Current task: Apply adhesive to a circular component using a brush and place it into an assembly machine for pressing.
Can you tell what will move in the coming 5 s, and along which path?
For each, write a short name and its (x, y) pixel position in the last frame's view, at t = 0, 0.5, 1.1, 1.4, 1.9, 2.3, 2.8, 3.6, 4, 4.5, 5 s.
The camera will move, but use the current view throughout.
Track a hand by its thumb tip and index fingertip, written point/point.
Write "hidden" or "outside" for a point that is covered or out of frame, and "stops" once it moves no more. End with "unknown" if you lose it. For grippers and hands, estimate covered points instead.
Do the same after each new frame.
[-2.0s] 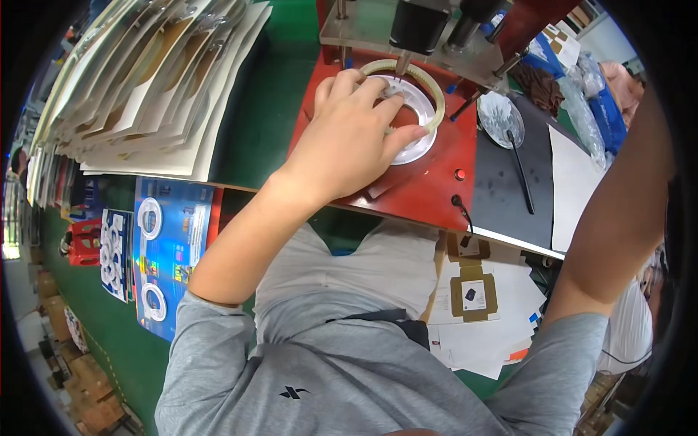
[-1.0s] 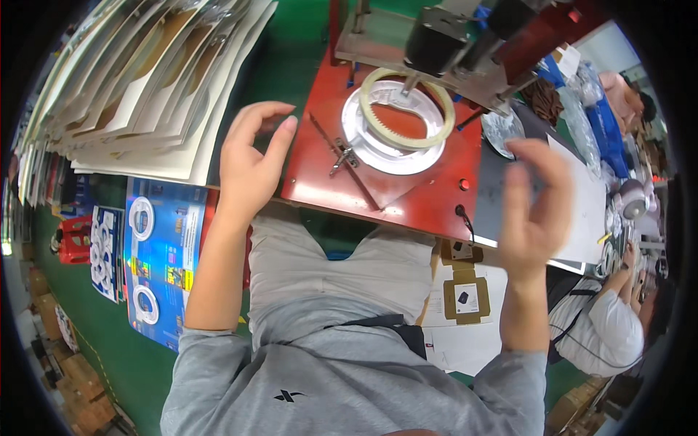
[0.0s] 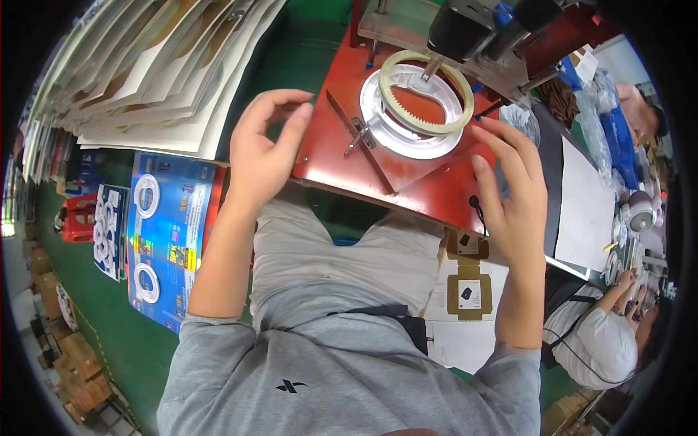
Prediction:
yellowish toothed gear ring: (426, 93) (426, 93) (426, 93) (426, 93) (422, 94) (416, 92) (418, 92) (418, 92) (420, 94) (417, 105) (415, 107)
left hand: (308, 113)/(307, 100) (303, 101)/(302, 90) (290, 112)/(291, 107) (346, 119)/(349, 100) (388, 136)/(391, 128) (374, 134)/(376, 124) (374, 134)/(372, 124) (371, 136)/(377, 129) (366, 150)/(381, 129) (359, 150)/(369, 125) (380, 96)/(369, 87)
right hand: (478, 162)/(481, 134) (479, 195)/(483, 171) (481, 201)/(487, 173) (470, 153)/(471, 129) (445, 137)/(437, 124) (425, 138)/(421, 122) (431, 137)/(425, 120) (433, 138)/(429, 121) (434, 143)/(431, 124) (418, 153)/(413, 133) (414, 149)/(408, 135)

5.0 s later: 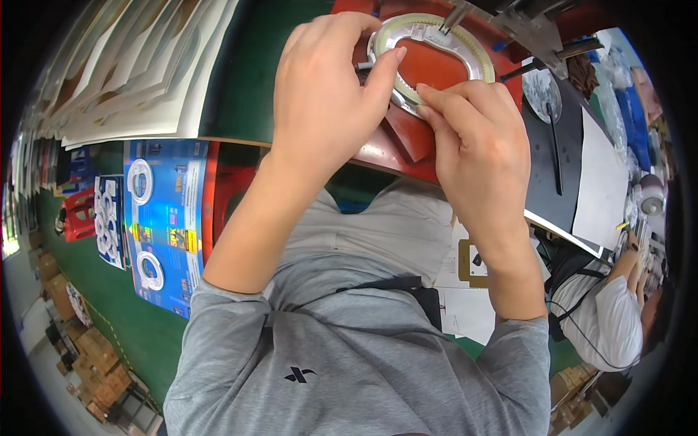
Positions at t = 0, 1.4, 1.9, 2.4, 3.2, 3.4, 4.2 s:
yellowish toothed gear ring: (433, 63) (428, 65) (410, 64) (428, 132) (597, 196) (602, 198) (612, 202)
white plastic ring housing: (431, 68) (426, 68) (410, 67) (422, 128) (597, 196) (602, 198) (612, 202)
left hand: (391, 51)/(377, 40) (387, 47)/(373, 20) (371, 54)/(346, 33) (397, 188)/(387, 143) (382, 237)/(389, 229) (314, 191)/(316, 190) (165, 197)/(141, 184)
right hand: (434, 112)/(427, 95) (583, 103)/(608, 81) unknown

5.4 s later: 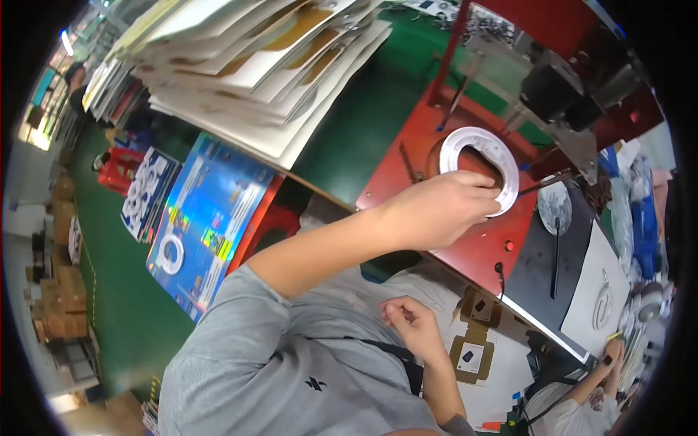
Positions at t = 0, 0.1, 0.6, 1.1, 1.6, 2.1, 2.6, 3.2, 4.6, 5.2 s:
white plastic ring housing: (479, 171) (480, 180) (465, 177) (466, 180) stops
yellowish toothed gear ring: hidden hidden hidden hidden hidden (145, 10) (176, 155) (359, 269) (443, 264) (442, 263)
black adhesive brush: (556, 259) (556, 259) (556, 259) (556, 259) (556, 259) (556, 259) (556, 259) (556, 259) (556, 249) (567, 226)
left hand: (477, 228)/(494, 210) (466, 230)/(492, 217) (446, 226)/(482, 212) (444, 229)/(479, 213) (442, 237)/(477, 219) (177, 3)/outside (183, 172)/(148, 189) (343, 237)/(353, 251) (398, 256)/(411, 232) (399, 254)/(414, 232)
right hand: (388, 307)/(381, 307) (390, 306)/(383, 306) (366, 295)/(361, 294) (365, 298)/(360, 297) (357, 302)/(352, 300) (355, 294)/(351, 292) (330, 295)/(327, 294) (347, 295)/(351, 293) (558, 259)/(564, 260) (569, 237)/(571, 238)

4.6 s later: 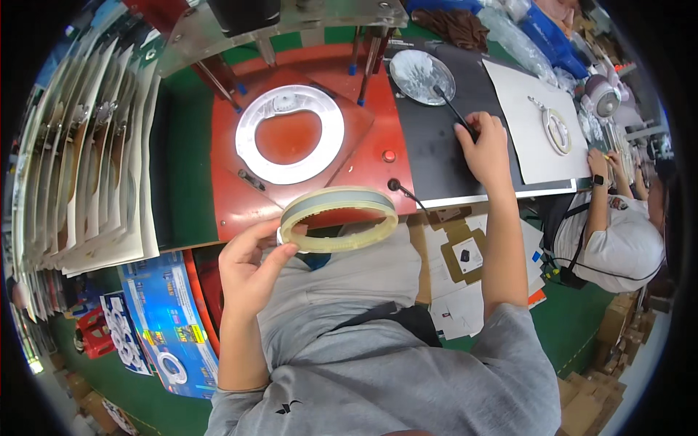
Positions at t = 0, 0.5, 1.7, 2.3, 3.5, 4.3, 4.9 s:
yellowish toothed gear ring: (338, 220) (337, 220) (337, 291) (354, 293) (312, 158) (283, 115) (289, 110)
black adhesive brush: (456, 112) (450, 83) (347, 212) (440, 296) (451, 117) stops
left hand: (292, 247)/(286, 219) (291, 246)/(288, 217) (253, 261)/(257, 242) (315, 311)/(329, 295) (250, 169)/(240, 162) (252, 166)/(248, 161) (316, 140)/(296, 111)
right hand: (466, 119)/(473, 115) (461, 91)/(465, 90) (417, 218)/(410, 202) (486, 277)/(493, 253) (273, 222)/(276, 183) (303, 146)/(299, 119) outside

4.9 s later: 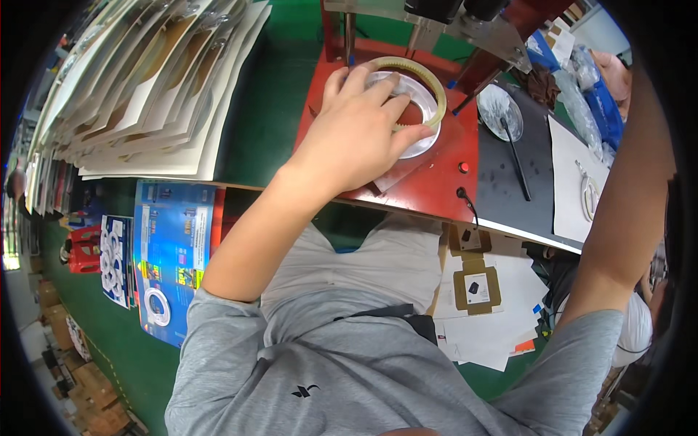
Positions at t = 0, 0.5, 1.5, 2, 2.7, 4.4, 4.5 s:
left hand: (417, 130)/(405, 99) (412, 125)/(398, 93) (315, 112)/(317, 96) (297, 130)/(296, 123) (356, 138)/(360, 121) (356, 154)/(367, 134) (355, 153)/(366, 133)
right hand: (599, 47)/(595, 37) (609, 91)/(608, 83) (538, 131)/(544, 105) (473, 206)/(474, 173) (450, 138)/(442, 115) (425, 147)/(419, 131) (423, 149)/(417, 132)

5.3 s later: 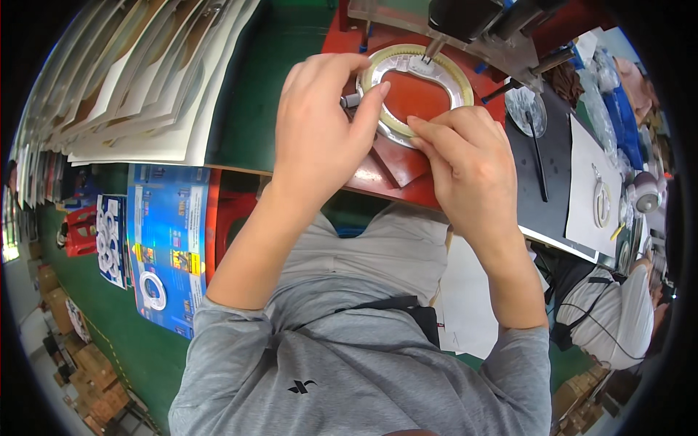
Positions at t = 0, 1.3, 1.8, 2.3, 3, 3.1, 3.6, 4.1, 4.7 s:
white plastic ring housing: (414, 97) (429, 100) (464, 107) (413, 174) (589, 184) (584, 178) (598, 211) stops
white plastic ring housing: (153, 290) (153, 290) (153, 290) (153, 290) (153, 290) (153, 290) (153, 290) (155, 293) (233, 213)
yellowish toothed gear ring: (416, 93) (430, 97) (464, 105) (419, 182) (591, 183) (586, 176) (598, 211) stops
left hand: (376, 88)/(368, 71) (393, 71)/(378, 47) (434, 80)/(415, 55) (374, 230)/(365, 181) (430, 274)/(438, 265) (421, 270)/(428, 262) (305, 218)/(304, 217) (169, 283)/(155, 288) (182, 224)/(188, 197)

